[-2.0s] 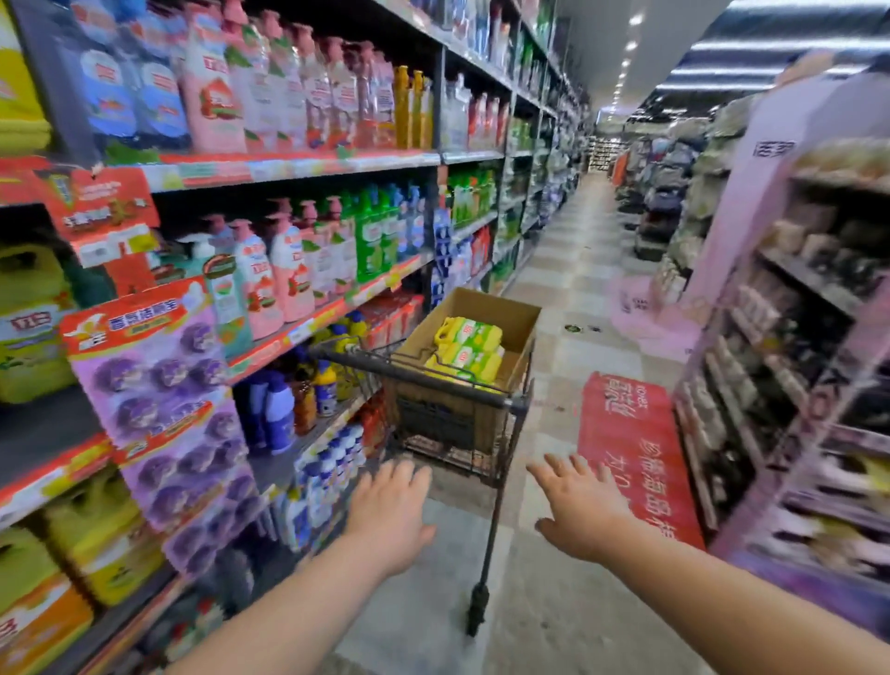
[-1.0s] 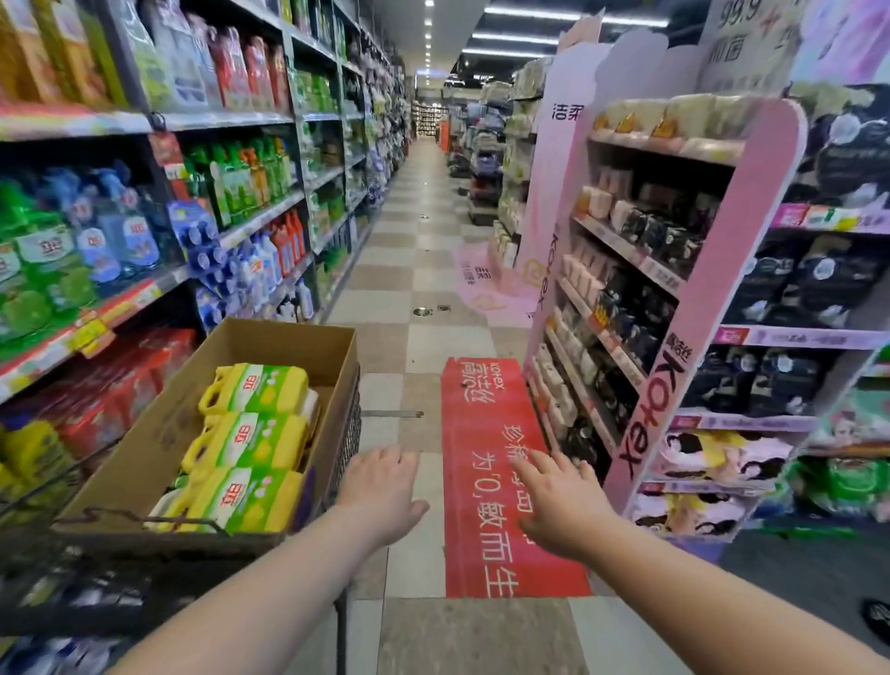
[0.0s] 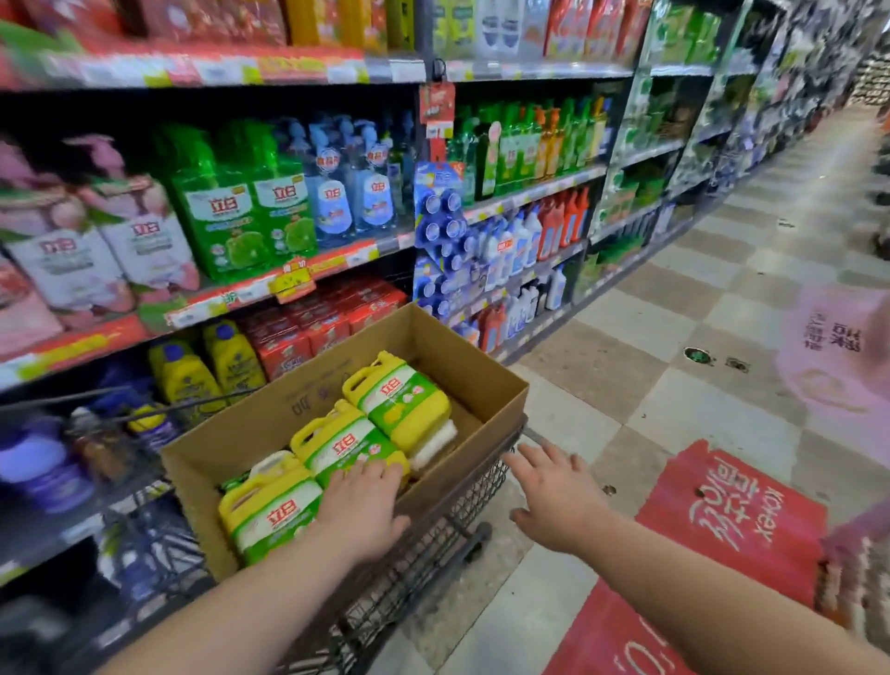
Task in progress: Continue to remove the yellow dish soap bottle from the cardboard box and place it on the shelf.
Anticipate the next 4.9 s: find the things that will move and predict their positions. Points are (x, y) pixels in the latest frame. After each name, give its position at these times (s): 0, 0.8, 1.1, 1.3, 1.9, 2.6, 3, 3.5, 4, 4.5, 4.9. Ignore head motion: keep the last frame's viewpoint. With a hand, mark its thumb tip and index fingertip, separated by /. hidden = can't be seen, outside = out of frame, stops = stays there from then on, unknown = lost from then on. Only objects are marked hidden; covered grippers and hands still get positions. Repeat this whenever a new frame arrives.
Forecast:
yellow dish soap bottle with green label: (398, 398) (398, 398) (398, 398) (396, 403) (399, 411) (368, 369) (309, 373) (184, 468) outside hidden hidden
left hand: (412, 513)/(399, 459) (357, 438)/(335, 414) (359, 426)/(334, 413) (381, 414)/(352, 409) (388, 413)/(346, 411) (367, 374)/(338, 370) (321, 385)/(281, 376) (206, 494)/(132, 503) unknown
right hand: (507, 503)/(501, 443) (435, 396)/(426, 369) (414, 390)/(412, 369) (401, 393)/(408, 375) (392, 390)/(403, 387) (364, 343)/(364, 337) (306, 349)/(294, 338) (171, 444)/(152, 417) outside unknown

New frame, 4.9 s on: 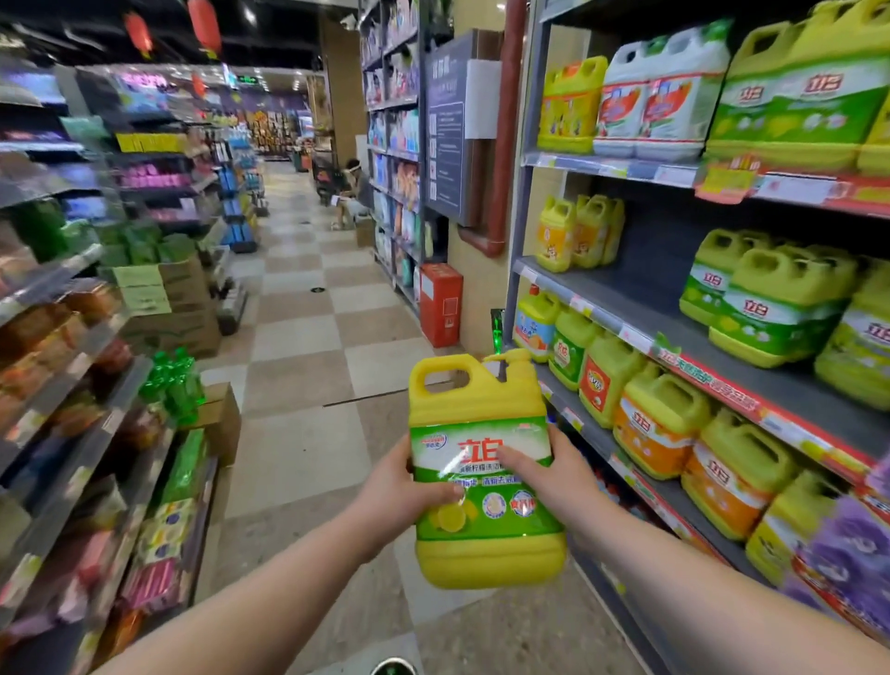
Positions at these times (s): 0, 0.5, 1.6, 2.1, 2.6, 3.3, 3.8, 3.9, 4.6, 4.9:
yellow dish soap bottle with green label: (483, 470) (509, 357) (632, 285) (675, 283) (686, 280) stops
left hand: (462, 492)/(447, 446) (493, 364)/(489, 335) (617, 287)/(621, 270) (655, 290)/(669, 265) (665, 294)/(677, 266) (675, 295)/(682, 264) (680, 288)/(680, 268) (678, 287)/(677, 270) (659, 308)/(678, 281) (624, 319)/(650, 292)
right hand: (494, 444)/(512, 423) (517, 344)/(539, 339) (640, 274)/(660, 273) (675, 283)/(700, 284) (690, 270)/(732, 270) (706, 280)/(730, 239) (729, 280)/(732, 238) (727, 278)/(733, 237) (696, 317)/(731, 293) (654, 328)/(694, 308)

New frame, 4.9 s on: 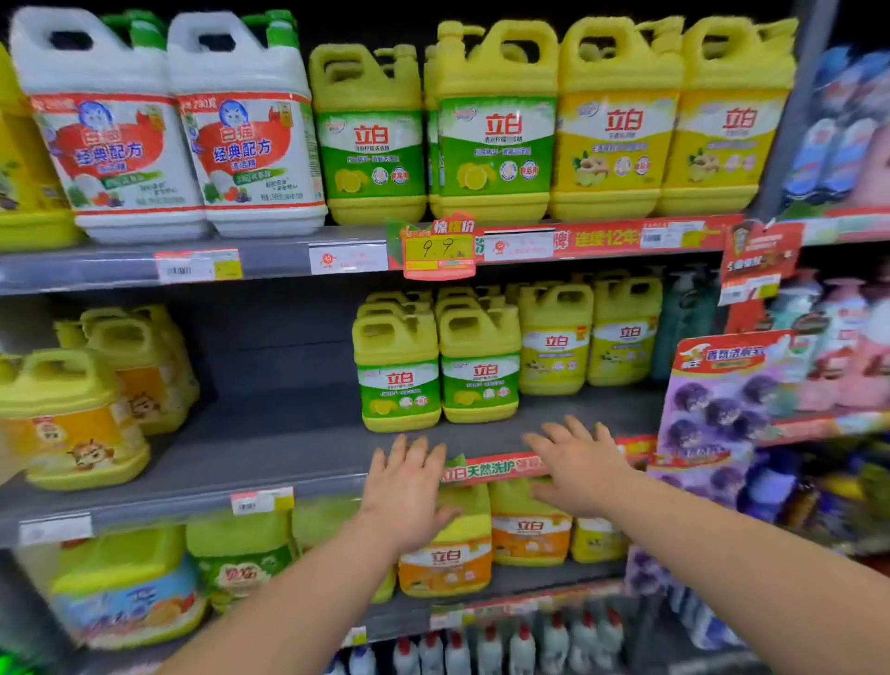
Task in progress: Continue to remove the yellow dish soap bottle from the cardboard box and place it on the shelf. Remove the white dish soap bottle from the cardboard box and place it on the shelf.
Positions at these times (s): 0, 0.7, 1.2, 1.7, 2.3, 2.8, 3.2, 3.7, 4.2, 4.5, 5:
left hand: (461, 502)/(440, 436) outside/(878, 671) unknown
right hand: (524, 486)/(520, 424) outside unknown

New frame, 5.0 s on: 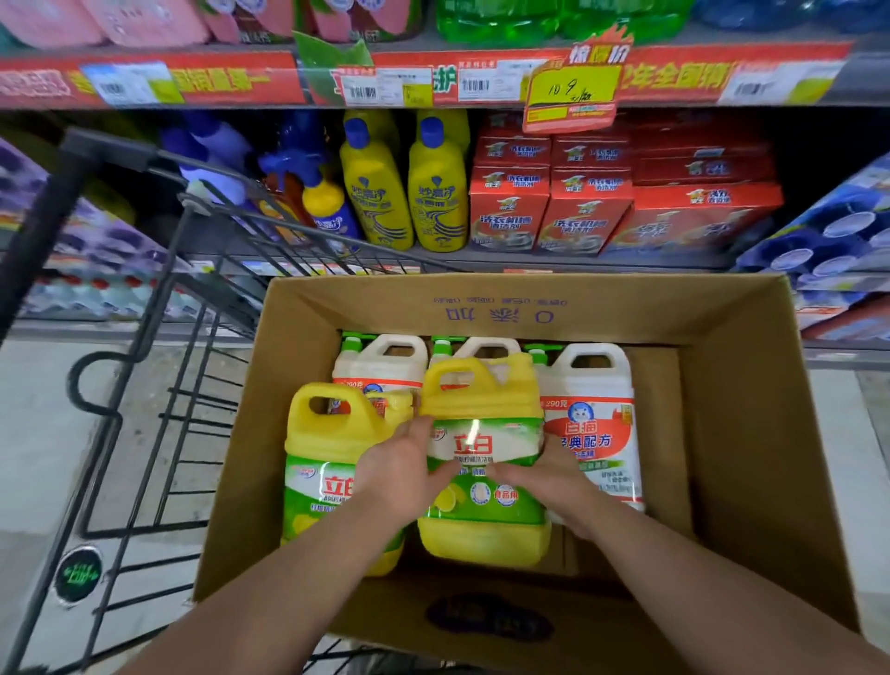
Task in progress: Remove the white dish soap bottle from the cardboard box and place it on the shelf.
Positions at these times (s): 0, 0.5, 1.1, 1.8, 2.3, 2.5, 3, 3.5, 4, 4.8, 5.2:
yellow dish soap bottle with green label: (483, 462) (484, 414) (209, 415) hidden hidden outside outside outside outside outside outside
left hand: (459, 454)/(429, 408) (448, 424)/(434, 396) (127, 473)/(105, 449) unknown
right hand: (482, 476)/(500, 442) (498, 434)/(518, 382) (204, 441)/(239, 314) unknown

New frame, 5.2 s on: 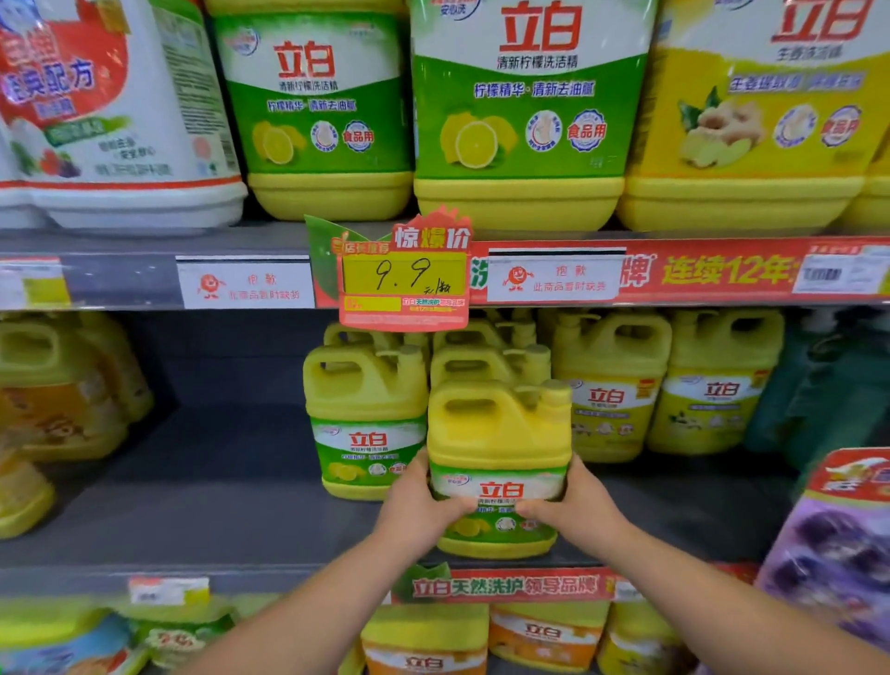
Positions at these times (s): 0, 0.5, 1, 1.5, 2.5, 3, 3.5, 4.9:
yellow dish soap bottle with green label: (498, 469) (500, 470) (498, 471) (483, 445) stops
left hand: (476, 498)/(446, 450) (483, 476)/(425, 376) (479, 479)/(429, 364) (540, 533)/(562, 439) outside unknown
right hand: (512, 510)/(535, 448) (515, 475)/(544, 386) (514, 476)/(557, 375) (590, 527)/(592, 420) unknown

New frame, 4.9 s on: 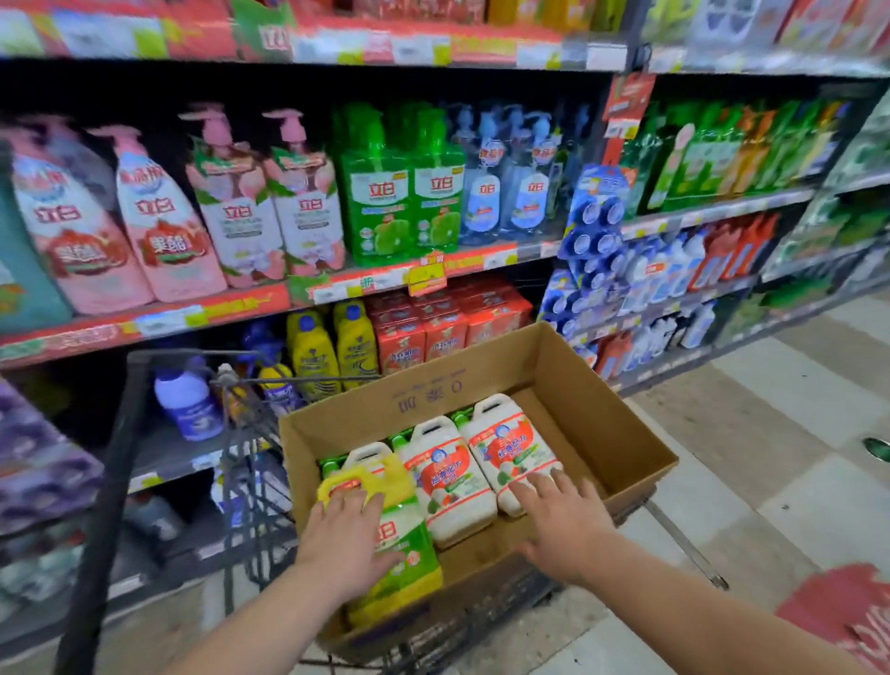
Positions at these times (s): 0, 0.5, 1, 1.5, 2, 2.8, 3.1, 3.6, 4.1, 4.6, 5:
yellow dish soap bottle with green label: (381, 536) (381, 536) (381, 526) (387, 524) (399, 445) (251, 461) outside hidden hidden hidden hidden
left hand: (407, 544)/(382, 483) (385, 510)/(353, 481) (377, 527)/(311, 532) (380, 528)/(328, 516) (393, 464)/(322, 444) (230, 480)/(143, 480) outside unknown
right hand: (504, 534)/(509, 470) (445, 495)/(447, 457) (405, 536)/(409, 500) (399, 537)/(404, 515) (409, 447)/(412, 434) (248, 436)/(247, 417) outside unknown

